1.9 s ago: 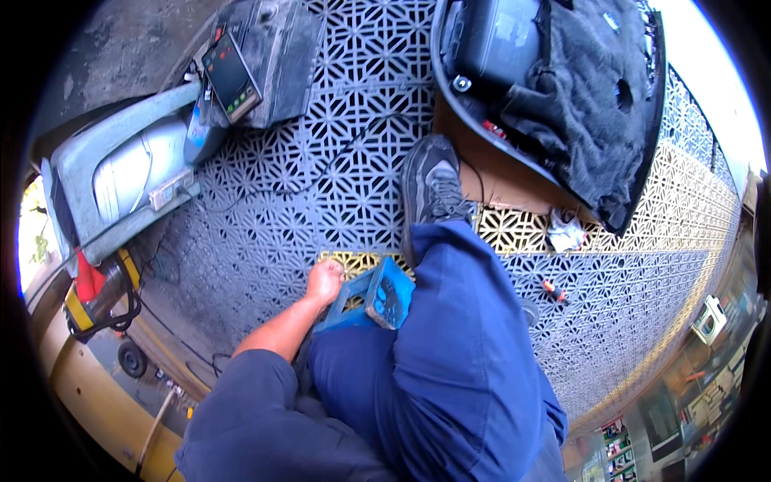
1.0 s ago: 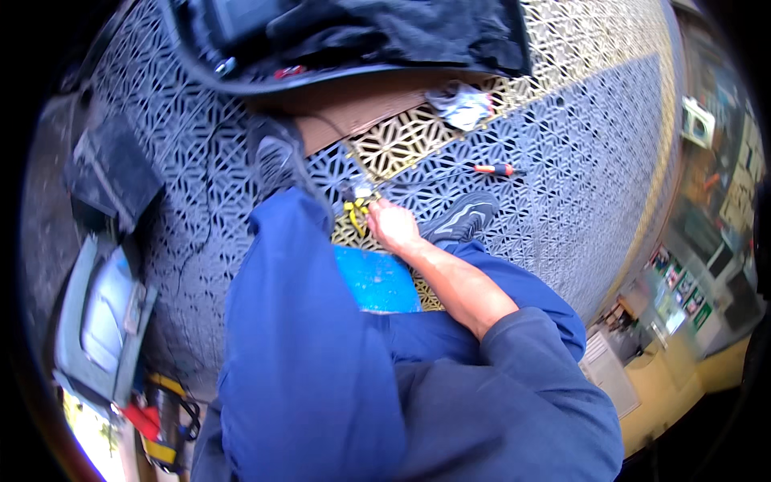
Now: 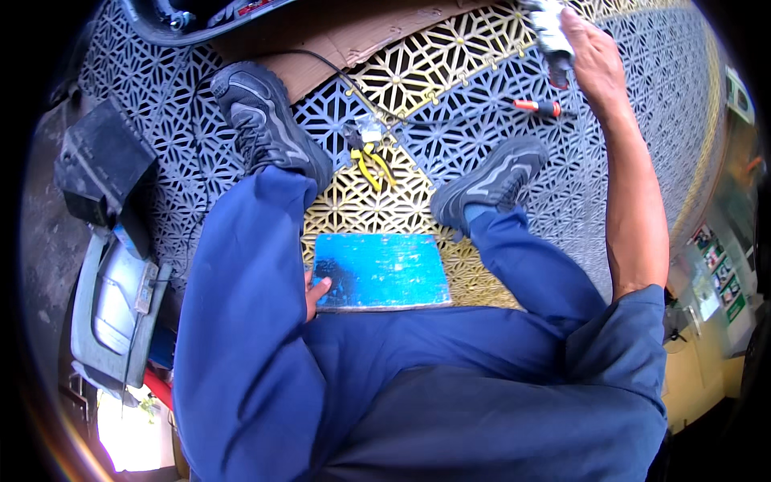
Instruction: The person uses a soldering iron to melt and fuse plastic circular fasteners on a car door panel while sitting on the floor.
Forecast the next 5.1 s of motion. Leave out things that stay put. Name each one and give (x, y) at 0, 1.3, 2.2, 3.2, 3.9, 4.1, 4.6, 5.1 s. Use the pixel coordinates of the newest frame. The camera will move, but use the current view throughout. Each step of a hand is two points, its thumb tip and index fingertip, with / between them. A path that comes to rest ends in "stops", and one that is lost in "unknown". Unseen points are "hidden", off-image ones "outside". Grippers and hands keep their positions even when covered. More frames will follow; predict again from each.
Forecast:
blue wooden stool: (379, 271) (379, 242) (381, 266) stops
crumpled plastic bag: (549, 34) hidden hidden (395, 204) stops
yellow-handled pliers: (367, 160) (367, 160) (366, 152) (271, 148) (272, 136) (278, 146) (336, 173) (346, 174)
left hand: (326, 270)/(325, 263) (266, 265)/(269, 262) (257, 191)/(259, 192) (260, 177)/(261, 176) (261, 176)/(260, 177) (260, 176)/(261, 178) (243, 161)/(254, 174) (242, 153)/(251, 167)
right hand: (565, 11)/(548, 20) (405, 179)/(407, 171) (379, 173)/(390, 155) (287, 171)/(295, 176) (281, 156)/(297, 158) (289, 173)/(300, 171) (337, 197)/(356, 189) (342, 207)/(360, 184)

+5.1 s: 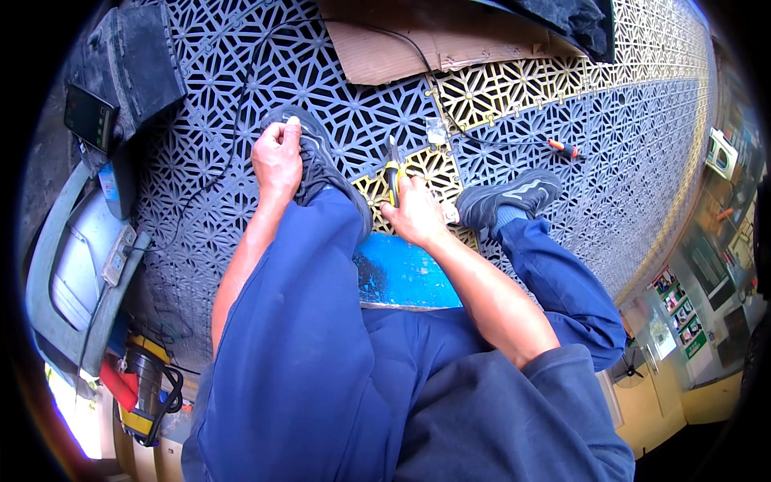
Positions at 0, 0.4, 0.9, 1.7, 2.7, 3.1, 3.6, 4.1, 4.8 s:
round plastic fastener: hidden hidden hidden hidden (531, 101) outside outside outside outside
left hand: (295, 121)/(297, 139) (297, 121)/(294, 141) (294, 134)/(292, 152) (345, 86)/(331, 93) (411, 45)/(401, 47) outside outside outside outside
right hand: (384, 206)/(402, 187) (389, 210)/(402, 190) (453, 41)/(457, 45) (528, 127)/(532, 127) (522, 97)/(530, 93) (481, 2)/outside (472, 5)/outside (471, 2)/outside (503, 3)/(494, 14)

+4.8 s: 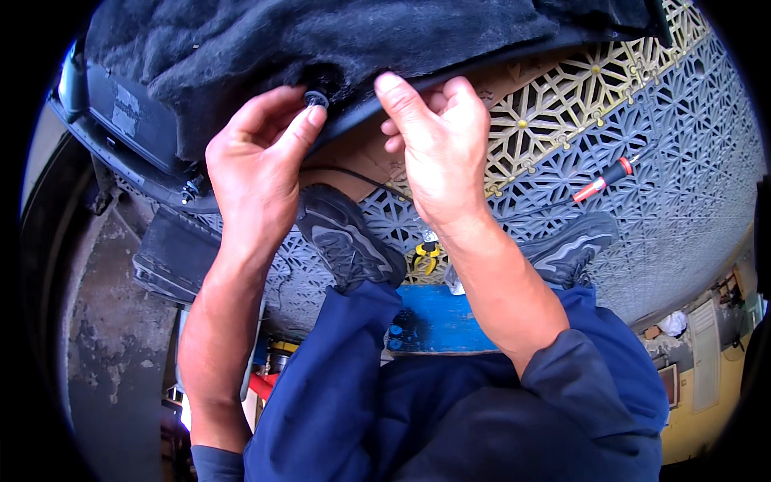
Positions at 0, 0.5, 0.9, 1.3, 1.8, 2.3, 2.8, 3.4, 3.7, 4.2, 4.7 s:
round plastic fastener: (316, 101) (320, 99) (319, 96) (326, 95) (320, 95) (325, 91) (333, 87) (331, 86) (324, 97) (324, 125) (328, 127)
left hand: (320, 112)/(303, 89) (316, 117)/(301, 94) (312, 115)/(296, 98) (319, 108)/(297, 95) (310, 105)/(300, 98) (319, 102)/(317, 97) (325, 93)/(324, 87) (347, 90)/(335, 84) (343, 96)/(335, 95) (344, 120)/(330, 111) (334, 128)/(329, 112)
right hand: (383, 79)/(398, 84) (351, 89)/(353, 107) (347, 92)/(344, 101) (351, 88)/(350, 108) (355, 84)/(349, 101) (358, 81)/(350, 98) (357, 80)/(351, 100) (374, 74)/(361, 85) (368, 86)/(356, 95) (368, 114)/(356, 118) (371, 117)/(355, 121)

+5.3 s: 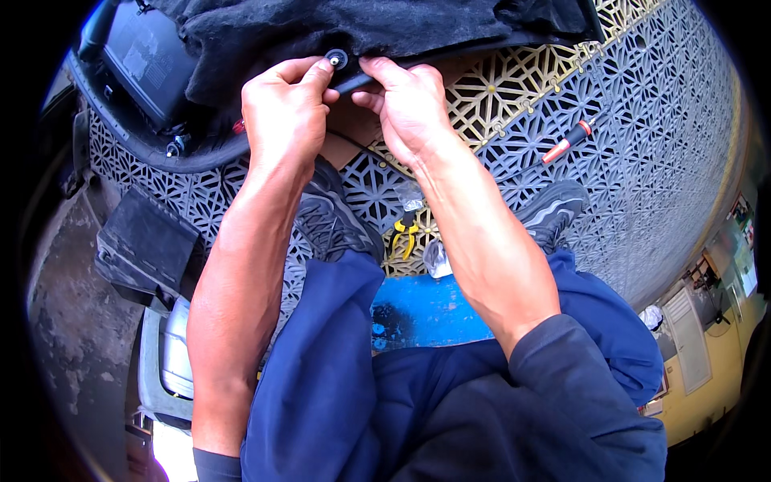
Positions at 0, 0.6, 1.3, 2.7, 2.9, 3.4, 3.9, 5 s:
red and black soldering iron: (576, 136) (576, 136) (576, 136) (642, 174) (566, 87) (559, 93) (510, 81) (452, 62)
left hand: (328, 62)/(329, 61) (331, 59)/(332, 58) (347, 90)/(372, 97) (354, 125)/(383, 127) (343, 171)/(365, 175) (328, 104)/(352, 100) (339, 101)/(361, 99) (367, 94)/(385, 90)
right hand: (368, 57)/(357, 60) (366, 56)/(356, 68) (378, 60)/(374, 73) (646, 204)/(633, 189) (631, 246)/(572, 106) (592, 238)/(581, 115) (547, 158)/(524, 71) (472, 52)/(487, 24)

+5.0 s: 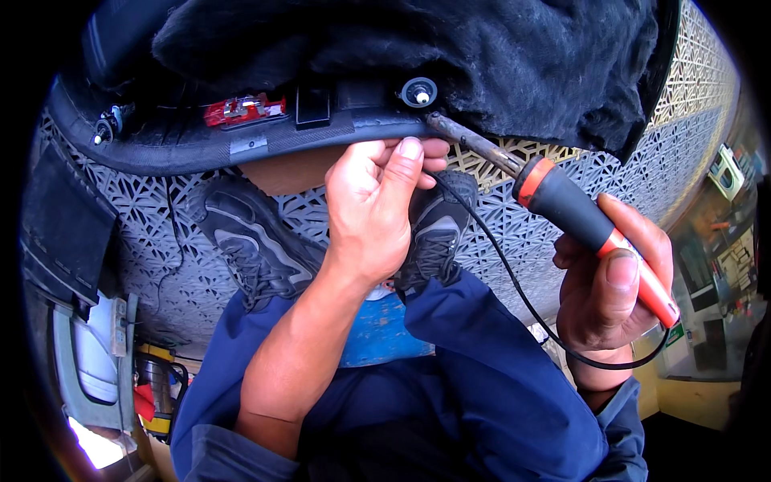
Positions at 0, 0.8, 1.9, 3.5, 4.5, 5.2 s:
red and black soldering iron: (566, 207) (573, 178) (582, 186) (580, 156) stops
right hand: (615, 262)/(609, 191) (636, 216)/(605, 165) (645, 223)/(614, 170) (640, 155)/(591, 144) (639, 143)/(588, 143) (637, 148)/(592, 145)

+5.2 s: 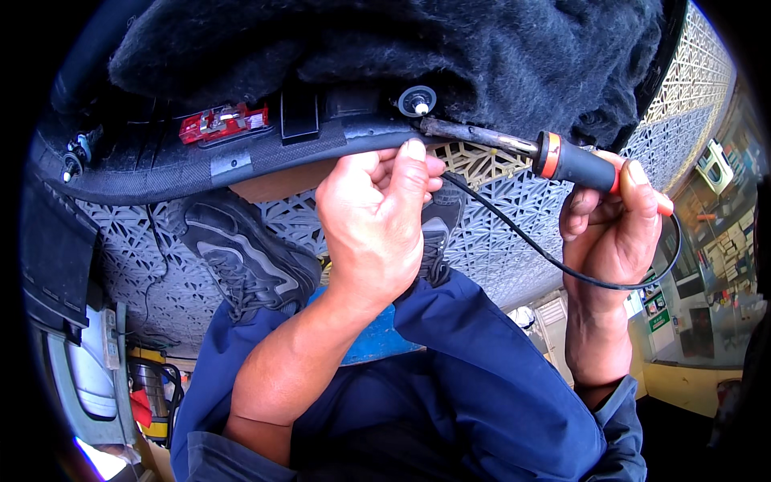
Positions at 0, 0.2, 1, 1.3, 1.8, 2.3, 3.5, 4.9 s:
right hand: (639, 164)/(591, 156) (639, 161)/(589, 157) (642, 159)/(593, 158) (644, 161)/(594, 158) (645, 163)/(595, 157) (641, 146)/(593, 147) (643, 169)/(598, 160) (640, 195)/(599, 164)

